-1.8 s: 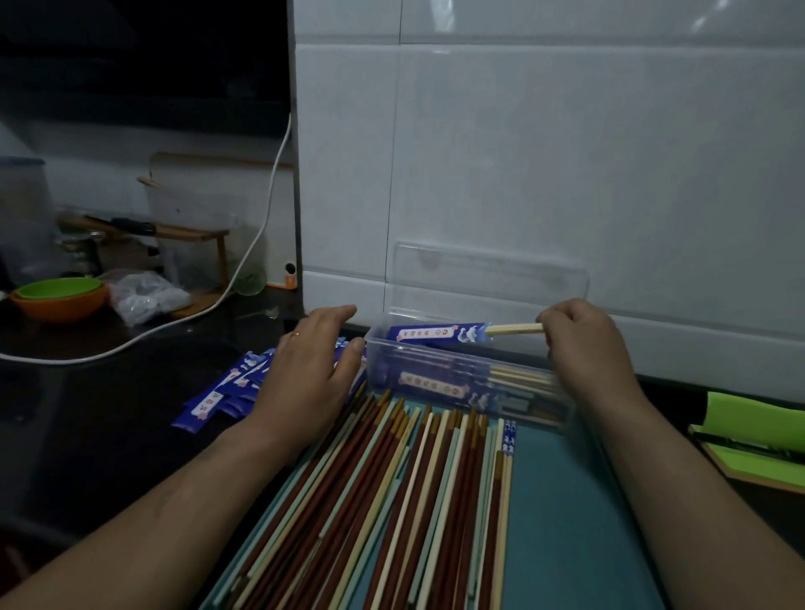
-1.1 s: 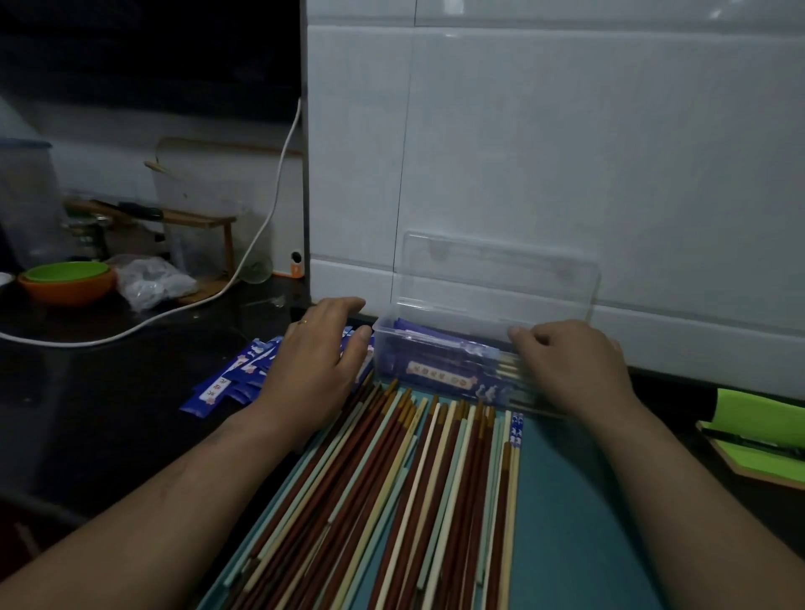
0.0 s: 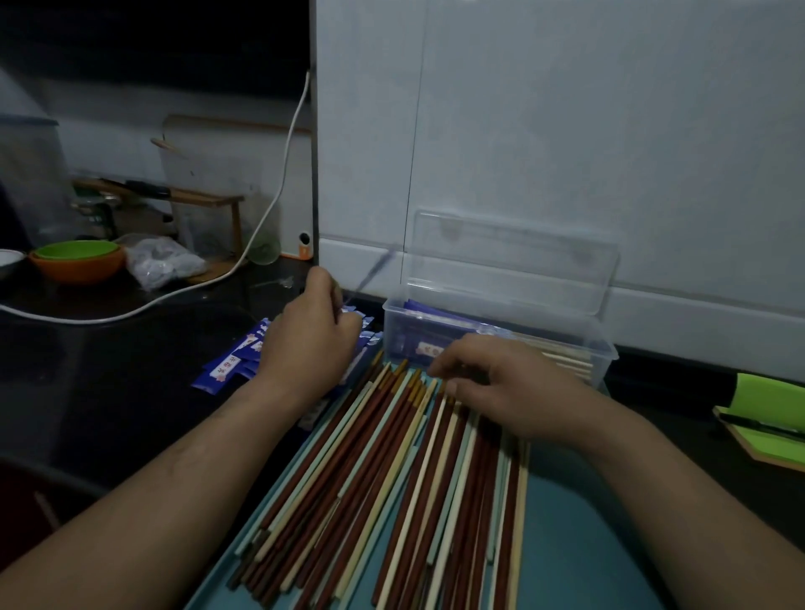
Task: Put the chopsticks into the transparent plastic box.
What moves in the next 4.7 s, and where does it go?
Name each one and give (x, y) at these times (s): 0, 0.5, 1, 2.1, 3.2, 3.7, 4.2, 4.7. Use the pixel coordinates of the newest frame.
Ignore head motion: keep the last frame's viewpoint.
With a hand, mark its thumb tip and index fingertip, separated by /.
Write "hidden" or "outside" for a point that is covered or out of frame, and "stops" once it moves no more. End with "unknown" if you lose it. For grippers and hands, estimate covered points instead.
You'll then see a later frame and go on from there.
blue paper chopstick sleeve: (353, 293) (370, 298) (381, 294) (395, 292) (451, 328) (438, 352) (430, 339) (435, 361)
pair of gold-capped dark red chopsticks: (351, 484) (363, 482) (355, 464) (427, 375) (504, 309) (531, 304) (548, 300) (547, 304)
left hand: (348, 308)/(340, 306) (365, 315)/(366, 308) (363, 319)/(372, 321) (390, 314)/(411, 328) (456, 340)/(460, 362) (439, 372)/(449, 337) (440, 344)/(443, 354) (443, 371)/(447, 383)
right hand: (445, 380)/(427, 369) (419, 420)/(401, 409) (438, 399)/(428, 394) (534, 325)/(540, 327) (477, 309)/(458, 328) (483, 309)/(474, 325) (498, 302)/(488, 322) (483, 313)/(469, 338)

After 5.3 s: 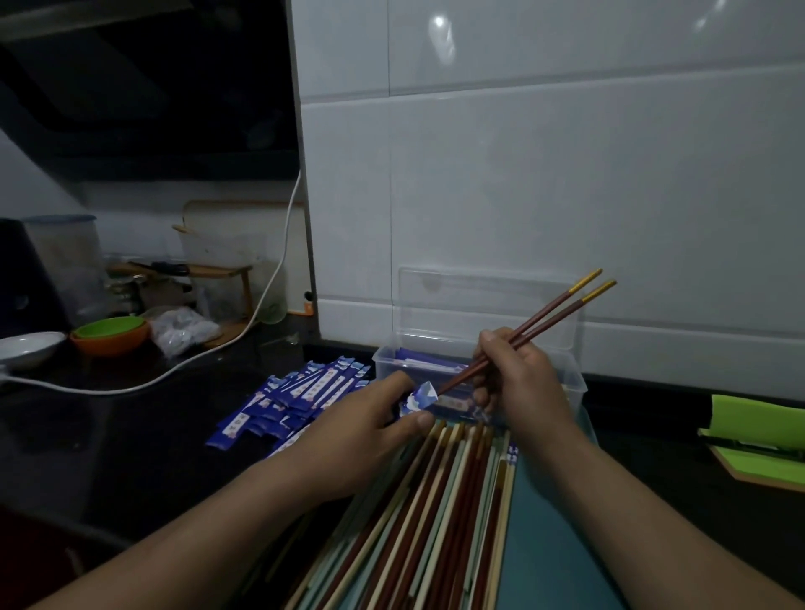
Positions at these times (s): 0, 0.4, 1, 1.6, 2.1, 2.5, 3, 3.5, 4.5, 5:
blue paper chopstick sleeve: (413, 404) (407, 403) (424, 392) (418, 391) (424, 358) (391, 326) (406, 345) (424, 367) stops
pair of gold-capped dark red chopsticks: (517, 338) (522, 333) (462, 369) (436, 379) (446, 350) (471, 332) hidden hidden hidden hidden
pair of light bamboo chopsticks: hidden hidden hidden hidden hidden hidden hidden hidden (410, 513) (398, 531)
left hand: (431, 411)/(427, 407) (424, 414)/(425, 405) (427, 389)/(424, 411) (420, 386)/(419, 405) (430, 363)/(434, 352) (452, 338)/(475, 318) (446, 344)/(455, 333) (418, 402)/(416, 400) (449, 472)/(430, 460) (452, 476)/(422, 465)
right hand: (488, 333)/(476, 358) (492, 326)/(478, 350) (495, 324)/(470, 347) (499, 326)/(476, 322) (531, 313)/(537, 307) (535, 321)/(542, 307) (511, 336)/(505, 329) (461, 367)/(453, 370) (457, 429)/(461, 431) (450, 432)/(460, 443)

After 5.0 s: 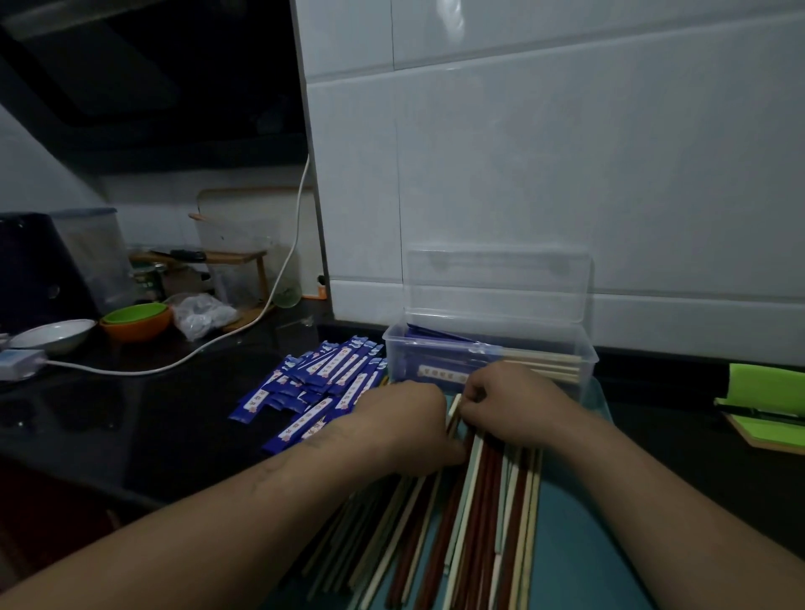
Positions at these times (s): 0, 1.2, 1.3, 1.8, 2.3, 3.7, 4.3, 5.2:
pair of light bamboo chopsticks: (413, 496) (410, 451) (410, 447) (431, 379) (444, 362) (492, 335) (504, 324) (503, 322)
left hand: (464, 444)/(435, 434) (443, 365)/(441, 396) (444, 361)/(441, 392) (429, 379)/(444, 409) (412, 381)/(431, 406) (402, 358)/(405, 384) (419, 376)/(401, 377) (425, 381)/(407, 382)
right hand: (462, 404)/(472, 414) (448, 357)/(443, 375) (449, 349)/(445, 368) (492, 305)/(483, 328) (450, 330)/(441, 352) (468, 331)/(456, 353) (479, 317)/(467, 342) (468, 317)/(461, 339)

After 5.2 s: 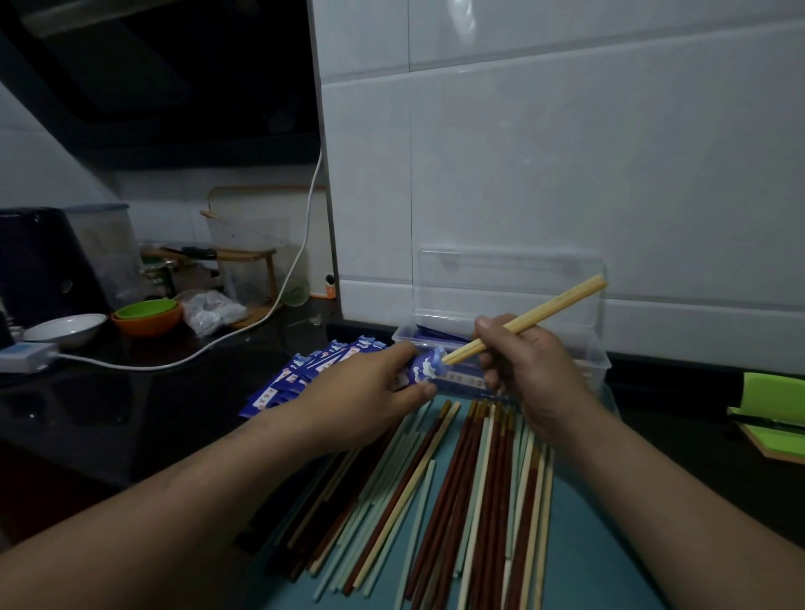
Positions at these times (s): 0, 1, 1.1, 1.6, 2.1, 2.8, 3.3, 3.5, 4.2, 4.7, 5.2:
pair of light bamboo chopsticks: (516, 326) (462, 357) (459, 357) (463, 340) (500, 324) hidden hidden hidden (523, 358) stops
blue paper chopstick sleeve: (418, 370) (439, 372) (438, 370) (440, 342) (437, 309) (460, 344) stops
pair of mint green chopsticks: hidden hidden hidden hidden hidden hidden hidden hidden (400, 444) (410, 442) (417, 452)
left hand: (436, 383)/(418, 383) (429, 370)/(418, 397) (429, 369)/(419, 396) (440, 352)/(446, 337) (480, 324)/(487, 316) (463, 328)/(451, 353) (451, 333)/(452, 330) (429, 345)/(431, 326) (421, 418)/(404, 412) (430, 410)/(414, 407) (451, 412)/(426, 409)
right hand: (480, 320)/(473, 342) (521, 305)/(496, 303) (523, 306)/(498, 302) (547, 296)/(542, 298) (546, 323)/(537, 313) (535, 331)/(539, 371) (519, 322)/(518, 350) (479, 339)/(476, 343) (450, 419)/(433, 422) (463, 412)/(442, 423) (465, 406)/(447, 418)

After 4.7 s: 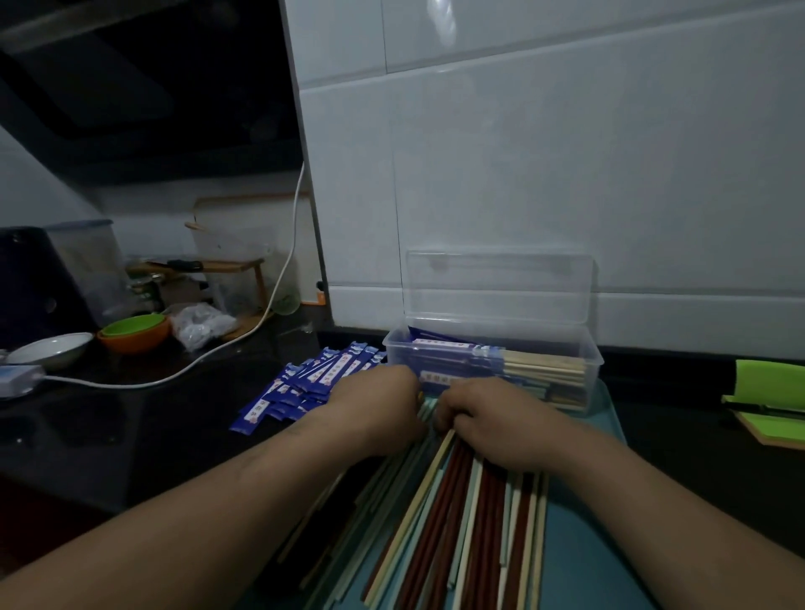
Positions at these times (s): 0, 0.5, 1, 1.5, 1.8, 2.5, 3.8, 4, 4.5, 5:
pair of mint green chopsticks: (405, 448) (413, 458) (433, 424) (416, 363) (402, 356) (423, 365) (437, 346) (438, 345) (443, 335) (455, 330)
blue paper chopstick sleeve: hidden hidden hidden hidden hidden hidden (391, 333) (389, 335) (401, 334) (399, 397)
left hand: (424, 415)/(407, 412) (446, 415)/(419, 413) (456, 383)/(445, 400) (417, 368)/(420, 400) (397, 369)/(414, 379) (360, 378)/(344, 375) (387, 312)/(416, 329) (390, 320)/(408, 329) (393, 304)/(424, 316) (407, 364)/(428, 371)
right hand: (457, 415)/(436, 427) (459, 408)/(442, 422) (443, 356)/(443, 387) (412, 356)/(411, 379) (382, 350)/(388, 377) (414, 343)/(405, 367) (431, 323)/(421, 349) (434, 322)/(425, 348) (428, 323)/(423, 355) (446, 312)/(435, 338)

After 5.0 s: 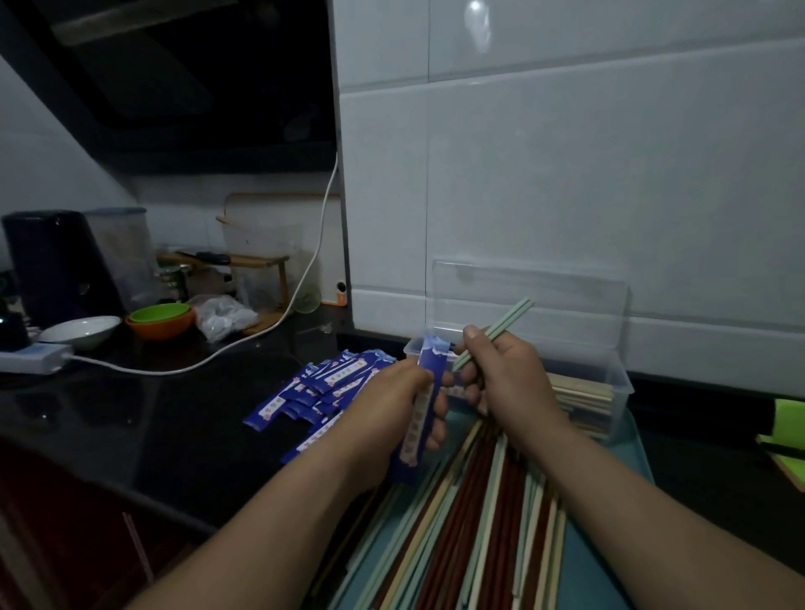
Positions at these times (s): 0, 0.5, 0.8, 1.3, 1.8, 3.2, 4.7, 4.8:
pair of mint green chopsticks: (481, 345) (485, 325) (499, 325) (494, 330) (485, 339) hidden hidden hidden
blue paper chopstick sleeve: (420, 409) (414, 394) (411, 387) (398, 435) (394, 447) (429, 390) (448, 354) (448, 354)
left hand: (431, 375)/(451, 385) (443, 391)/(442, 409) (437, 388)/(435, 410) (425, 359)/(455, 406) (427, 364)/(442, 417) (432, 371)/(444, 401) (408, 332)/(408, 325) (406, 343)/(405, 348)
right hand: (472, 326)/(458, 351) (485, 307)/(462, 323) (508, 305)/(483, 322) (508, 307)/(484, 327) (495, 312)/(478, 333) (473, 322)/(465, 335) (481, 329)/(478, 331) (467, 334)/(468, 338)

